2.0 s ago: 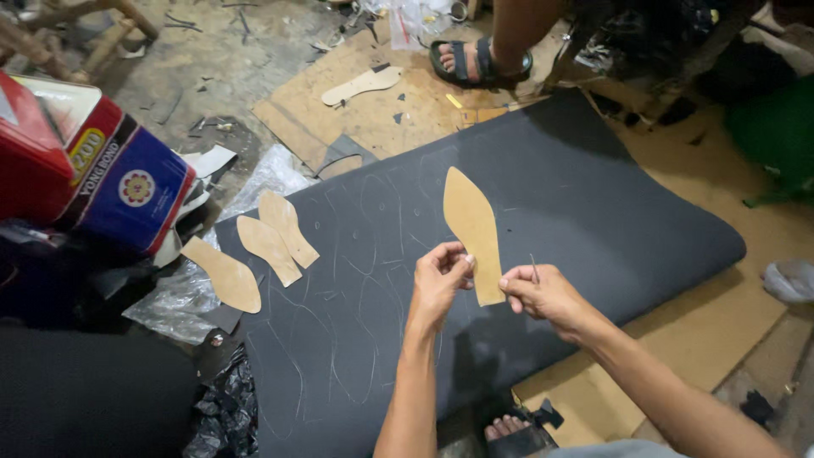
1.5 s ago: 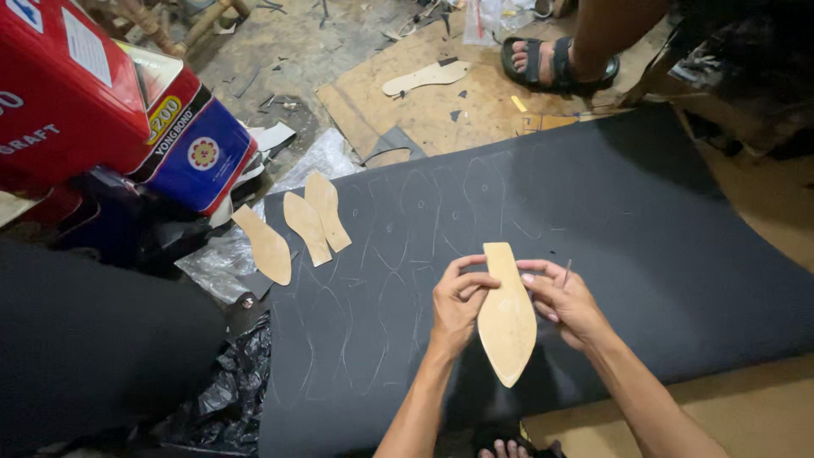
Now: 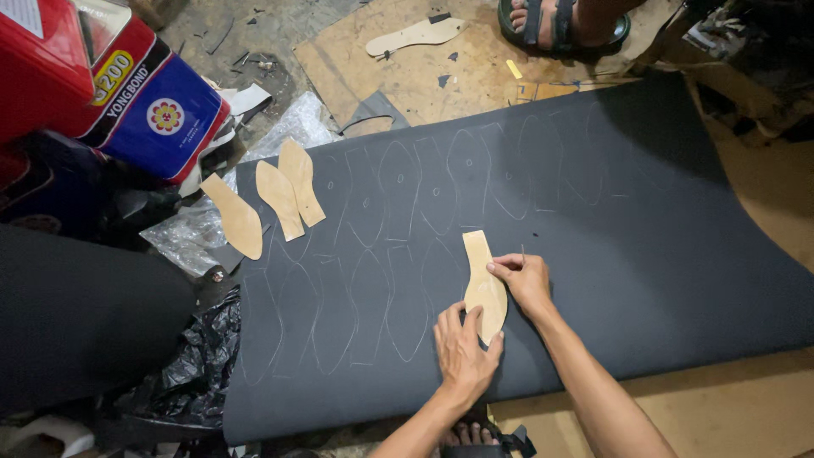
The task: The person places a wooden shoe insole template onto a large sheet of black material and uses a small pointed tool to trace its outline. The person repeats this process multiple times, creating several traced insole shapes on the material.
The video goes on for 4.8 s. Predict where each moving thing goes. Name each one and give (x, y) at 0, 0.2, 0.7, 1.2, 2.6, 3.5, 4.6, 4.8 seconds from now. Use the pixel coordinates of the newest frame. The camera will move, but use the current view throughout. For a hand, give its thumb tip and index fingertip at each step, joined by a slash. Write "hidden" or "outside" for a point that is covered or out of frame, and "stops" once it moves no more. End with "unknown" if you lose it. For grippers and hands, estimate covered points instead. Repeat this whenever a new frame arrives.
left hand: (499, 336)/(478, 307) (499, 336)/(478, 305) (496, 336)/(483, 307) (511, 337)/(496, 324) (515, 317)/(504, 303) (503, 283)/(489, 258) (489, 286)/(488, 254) (494, 282)/(489, 249)
right hand: (490, 266)/(494, 261) (488, 267)/(493, 261) (489, 268)/(494, 262) (511, 241)/(500, 250) (460, 230)/(467, 230) (506, 265)/(504, 264) (498, 330)/(498, 336) (505, 317)/(503, 318)

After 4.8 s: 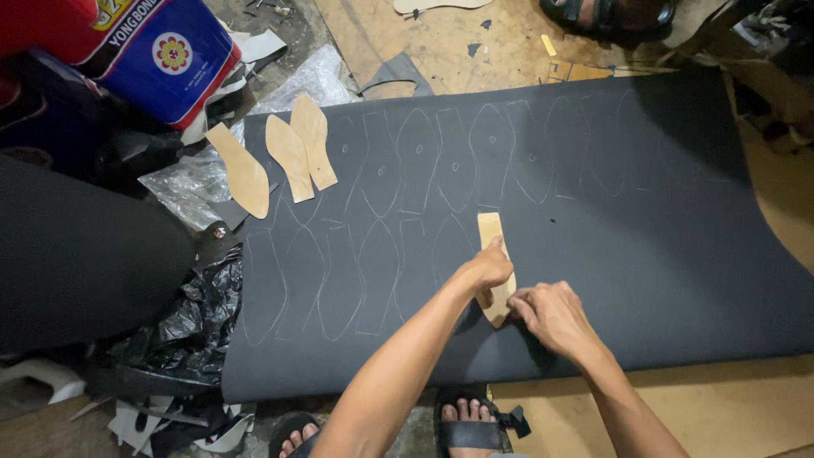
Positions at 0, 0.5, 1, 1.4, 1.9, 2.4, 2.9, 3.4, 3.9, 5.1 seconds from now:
wooden insole template: (496, 270) (495, 270) (566, 296) (540, 262) (526, 262) stops
small pointed tracing tool: hidden (533, 271) (588, 257) (572, 230) (559, 236) (561, 238) (559, 239) (559, 234) hidden hidden
left hand: (500, 265)/(498, 230) (484, 273)/(469, 237) (542, 296)/(555, 287) (516, 299)/(510, 275) (538, 314)/(504, 257) (538, 325)/(510, 259) (537, 324)/(516, 268) (540, 317)/(536, 311) (557, 348)/(559, 321) (539, 305)/(535, 273)
right hand: (513, 300)/(510, 301) (530, 251)/(520, 272) (574, 261)/(567, 267) (550, 238)/(547, 233) (537, 238)/(541, 236) (540, 238)/(544, 237) (537, 242)/(546, 240) (542, 240)/(550, 236) (514, 285)/(524, 300) (530, 193)/(534, 198)

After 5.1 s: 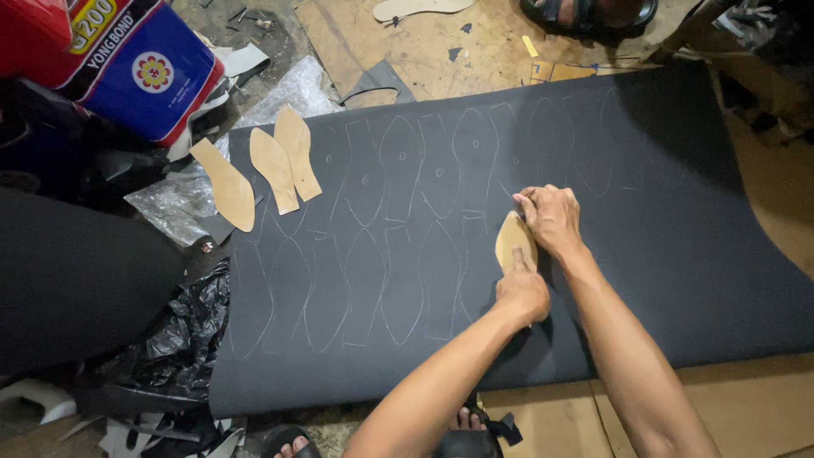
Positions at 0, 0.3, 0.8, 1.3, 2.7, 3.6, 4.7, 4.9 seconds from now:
wooden insole template: (516, 258) (517, 259) (520, 259) (521, 259) (520, 260) (339, 315) (283, 273) (219, 262)
small pointed tracing tool: hidden hidden hidden hidden (571, 304) hidden (629, 179) (630, 177)
left hand: (531, 308)/(527, 276) (540, 295)/(530, 277) (529, 276)/(525, 264) (532, 273)/(521, 246) (526, 292)/(519, 267) (320, 337)/(316, 330) (267, 308)/(269, 314) (220, 292)/(234, 296)
right hand: (516, 196)/(521, 200) (530, 203)/(531, 205) (534, 305)/(538, 309) (525, 314)/(524, 308) (573, 288)/(556, 299) (541, 208)/(541, 185) (622, 192)/(641, 158) (625, 192)/(640, 157)

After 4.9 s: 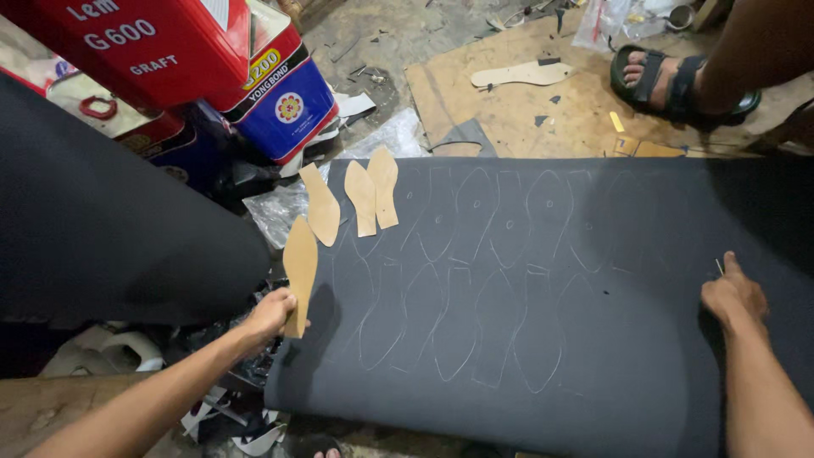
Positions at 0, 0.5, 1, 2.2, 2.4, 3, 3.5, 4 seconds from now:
wooden insole template: (300, 272) (384, 320) (394, 334) (377, 307) (364, 304) (358, 292) (338, 268) (302, 254)
left hand: (295, 299)/(305, 305) (353, 339)/(359, 335) (370, 345)/(368, 344) (366, 326)/(363, 331) (363, 322)/(368, 331) (355, 316)/(357, 317) (338, 290)/(338, 289) (301, 274)/(300, 275)
right hand: (713, 282)/(734, 248) (714, 285)/(738, 252) (714, 288)/(739, 255) (713, 289)/(745, 259) (719, 290)/(745, 253) (428, 298)/(424, 307) (405, 318)/(406, 325) (375, 280)/(372, 284)

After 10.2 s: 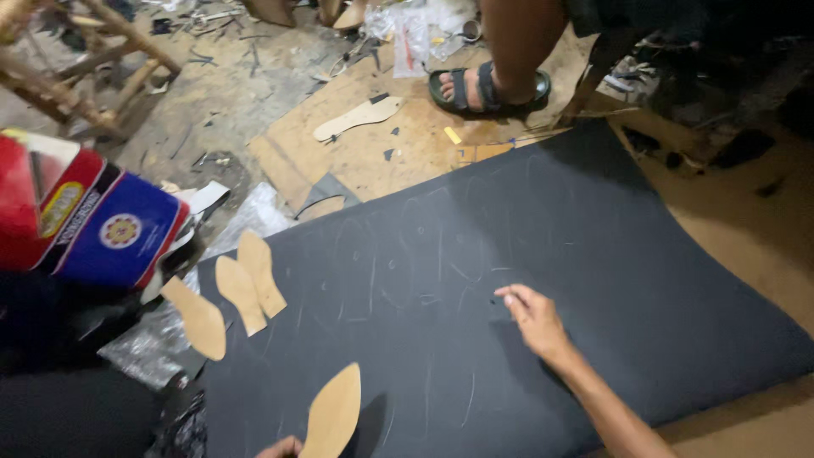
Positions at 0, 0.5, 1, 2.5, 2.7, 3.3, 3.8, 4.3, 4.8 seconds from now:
wooden insole template: hidden (395, 380) (459, 342) (467, 338) (464, 336) (499, 318) (488, 321) (476, 347) (475, 354)
small pointed tracing tool: hidden (412, 390) (475, 347) (485, 343) (480, 342) (518, 322) (515, 324) (512, 327) (506, 334)
large black sheet: (477, 312) (477, 312) (477, 312) (420, 326) stops
right hand: (509, 299)/(501, 295) (409, 399)/(405, 402) (466, 353)/(465, 366) (472, 347)/(471, 363) (471, 347)/(467, 359) (506, 327)/(502, 341) (509, 330)/(499, 299) (497, 333)/(497, 319) (486, 348)/(492, 332)

